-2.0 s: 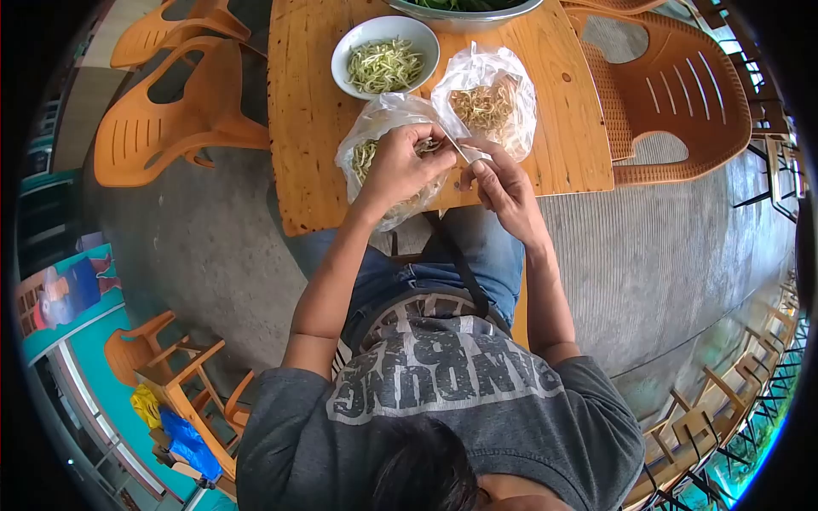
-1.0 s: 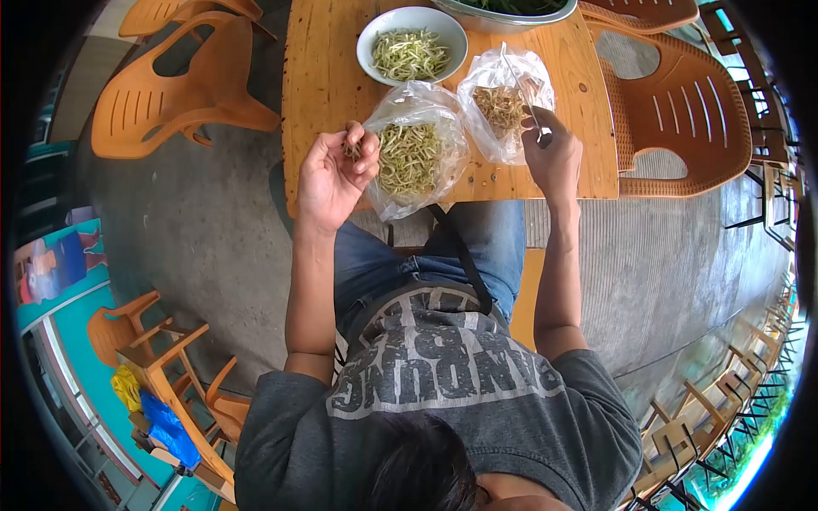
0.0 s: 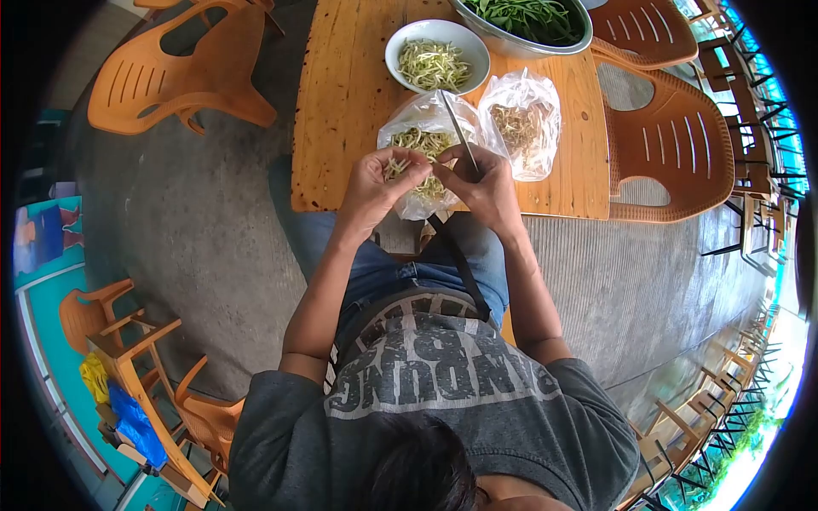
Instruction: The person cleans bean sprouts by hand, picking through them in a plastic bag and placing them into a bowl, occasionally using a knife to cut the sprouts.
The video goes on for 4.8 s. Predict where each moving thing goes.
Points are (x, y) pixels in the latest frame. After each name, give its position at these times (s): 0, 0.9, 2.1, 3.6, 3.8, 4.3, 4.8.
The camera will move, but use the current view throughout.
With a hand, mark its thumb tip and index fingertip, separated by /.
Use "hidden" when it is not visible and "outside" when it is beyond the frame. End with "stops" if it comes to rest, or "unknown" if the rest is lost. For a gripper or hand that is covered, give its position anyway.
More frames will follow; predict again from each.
small kitchen knife: (463, 141) (513, 150) (546, 134) (472, 144) (494, 147) (530, 152) (527, 153)
handful of bean sprouts: (396, 167) (470, 151) (377, 152) (398, 155) (428, 164) (491, 148) (491, 148)
left hand: (426, 167)/(425, 164) (498, 156)/(497, 148) (371, 146)/(382, 135) (431, 156)/(430, 147) (459, 171)/(459, 167) (517, 152)/(515, 156) (518, 155)/(516, 155)
right hand: (441, 172)/(445, 166) (525, 168)/(511, 148) (537, 148)/(542, 141) (462, 177)/(466, 121) (480, 173)/(489, 118) (545, 166)/(526, 149) (541, 166)/(527, 152)

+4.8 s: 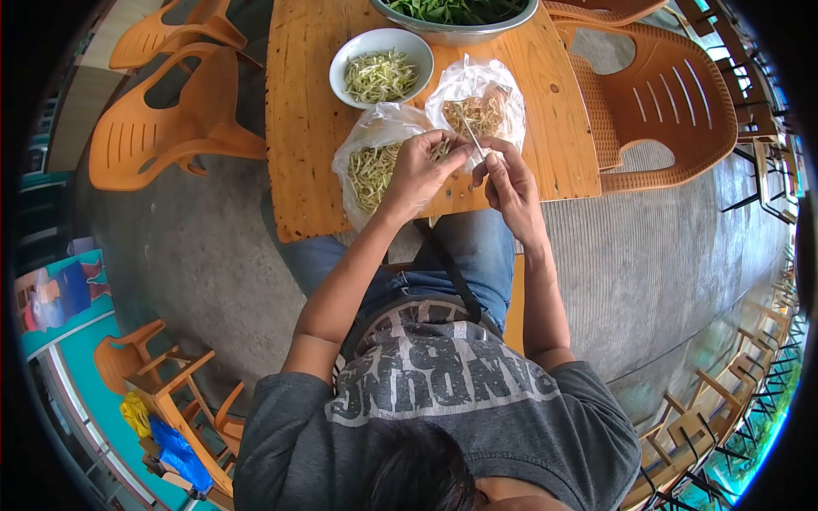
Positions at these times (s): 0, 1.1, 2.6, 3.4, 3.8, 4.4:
small kitchen knife: (477, 146) (384, 178) (461, 137) (458, 149) (469, 129) (495, 115)
handful of bean sprouts: (440, 149) (324, 203) (380, 183) (420, 153) (415, 162) (308, 216)
left hand: (468, 150)/(469, 150) (314, 185)/(328, 190) (408, 174)/(412, 171) (452, 145)/(448, 151) (440, 162)/(444, 164) (307, 203)/(312, 199)
right hand: (492, 157)/(478, 144) (384, 191)/(399, 183) (430, 166)/(430, 152) (473, 160)/(460, 145) (480, 141)/(469, 133) (490, 126)/(496, 123)

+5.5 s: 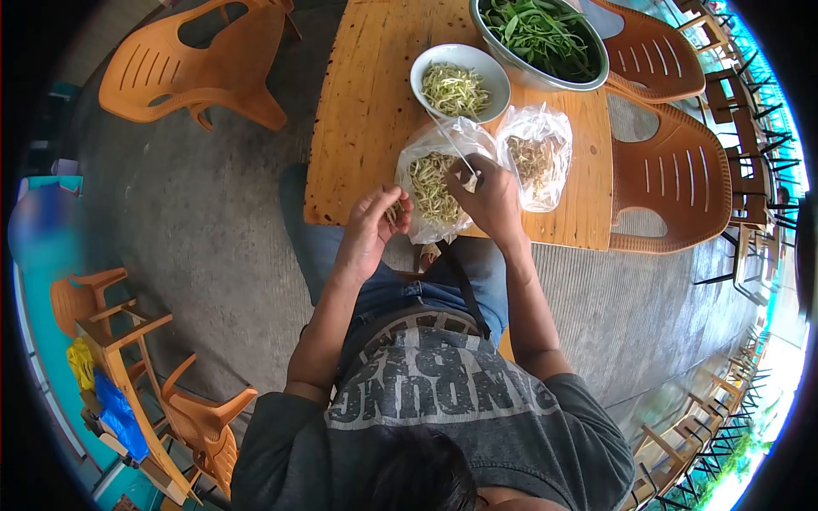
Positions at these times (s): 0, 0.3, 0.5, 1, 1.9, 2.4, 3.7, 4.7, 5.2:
small kitchen knife: (463, 157) (488, 166) (488, 173) (502, 180) (532, 183) (561, 167) (480, 160) (493, 164) (505, 179)
handful of bean sprouts: (395, 211) (414, 199) (426, 198) (458, 185) (492, 189) (424, 61) hidden hidden hidden
single bean sprout: hidden hidden hidden hidden hidden hidden hidden (456, 184) (481, 178)
left hand: (392, 189)/(403, 197) (441, 195)/(441, 194) (454, 193)/(456, 193) (483, 189)/(482, 189) (513, 197)/(515, 198) (424, 42)/(437, 44) (438, 190)/(441, 177) (445, 195)/(446, 184) (465, 186)/(470, 178)
right hand: (453, 174)/(461, 168) (463, 200)/(464, 193) (468, 202)/(469, 195) (520, 199)/(504, 178) (539, 191)/(534, 180) (552, 170)/(555, 174) (467, 185)/(468, 181) (468, 181)/(464, 180) (519, 186)/(496, 171)

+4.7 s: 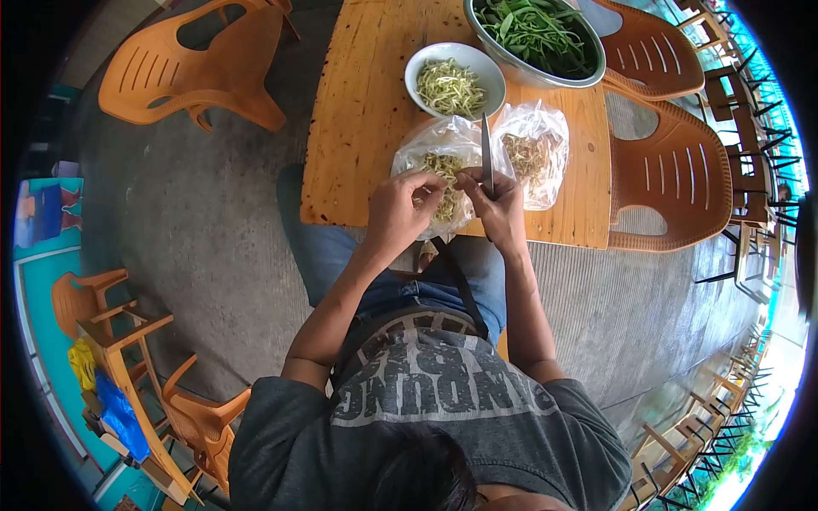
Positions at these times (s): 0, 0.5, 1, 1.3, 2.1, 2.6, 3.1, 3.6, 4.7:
small kitchen knife: (487, 162) (499, 176) (521, 180) (527, 182) (524, 182) (556, 156) (546, 165) (688, 181) (611, 174)
single bean sprout: (450, 183) (475, 176) (511, 179) (517, 182) (521, 192) (459, 84) hidden hidden hidden
left hand: (439, 194)/(441, 182) (459, 185)/(464, 176) (505, 185)/(507, 180) (506, 186)/(508, 183) (517, 195)/(517, 191) (457, 90)/(460, 82) (404, 96)/(394, 101) (599, 208)/(565, 222) (566, 119)/(559, 114)
right hand: (462, 179)/(459, 178) (513, 183)/(490, 169) (535, 193)/(518, 176) (541, 197)/(525, 181) (535, 194)/(524, 184) (554, 169)/(552, 146) (524, 181)/(525, 170) (678, 179)/(675, 186) (594, 160)/(585, 163)

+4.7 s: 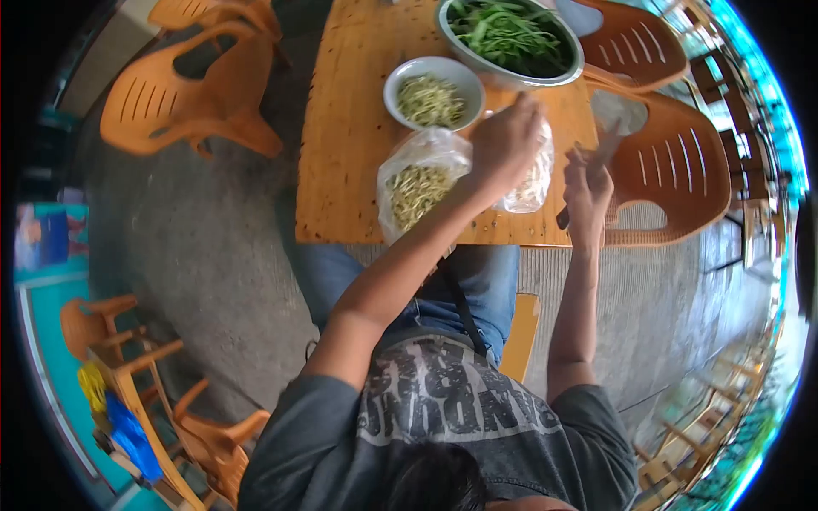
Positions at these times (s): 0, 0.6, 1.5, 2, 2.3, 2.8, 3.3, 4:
small kitchen knife: (593, 166) (448, 189) (470, 171) (531, 177) (535, 176) (526, 177) (531, 169) (452, 170)
single bean sprout: hidden hidden (433, 185) (497, 167) (527, 177) (522, 185) hidden hidden
left hand: (538, 116)/(533, 112) (395, 205)/(392, 192) (429, 186)/(429, 182) (494, 172)/(490, 166) (520, 174)/(517, 169) (518, 181)/(519, 175) (411, 215)/(415, 229) (398, 204)/(405, 203)
right hand: (574, 154)/(566, 159) (437, 201)/(440, 187) (436, 198)/(439, 195) (542, 194)/(533, 175) (546, 186)/(536, 169) (535, 185)/(527, 177) (523, 175)/(531, 171) (434, 189)/(436, 180)

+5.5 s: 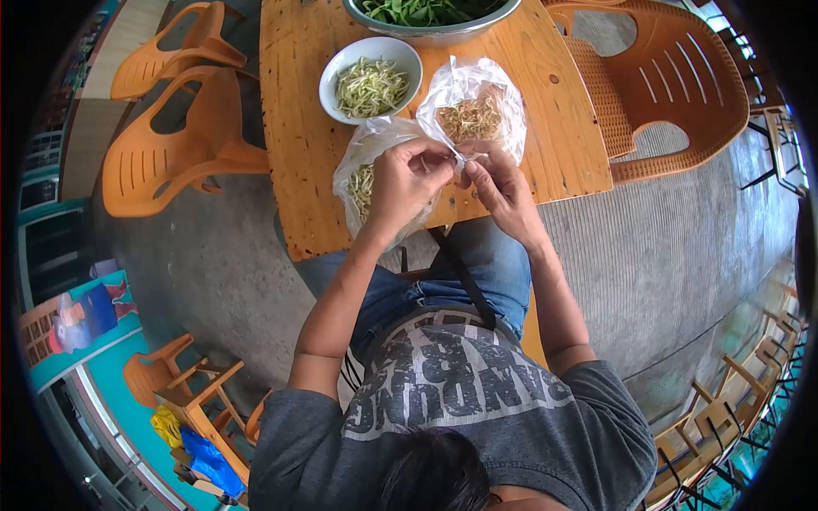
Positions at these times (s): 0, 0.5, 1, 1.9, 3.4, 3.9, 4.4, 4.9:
small kitchen knife: (458, 156) (421, 149) (446, 126) (462, 131) (397, 170) (434, 150) (494, 122) (512, 119)
single bean sprout: (456, 162) (428, 161) hidden hidden hidden hidden hidden hidden
single bean sprout: hidden hidden hidden hidden (369, 194) (359, 188) (375, 171) (459, 134)
left hand: (452, 162)/(454, 158) (423, 165)/(421, 162) (349, 167)/(358, 156) (354, 236)/(344, 249) (359, 198)/(354, 199) (356, 191)/(356, 196) (369, 174)/(373, 173) (442, 137)/(436, 129)
right hand: (470, 165)/(460, 151) (434, 159)/(433, 151) (446, 142)/(455, 129) (446, 148)/(464, 143) (386, 205)/(389, 185) (414, 185)/(411, 178) (485, 138)/(478, 125) (495, 132)/(503, 108)

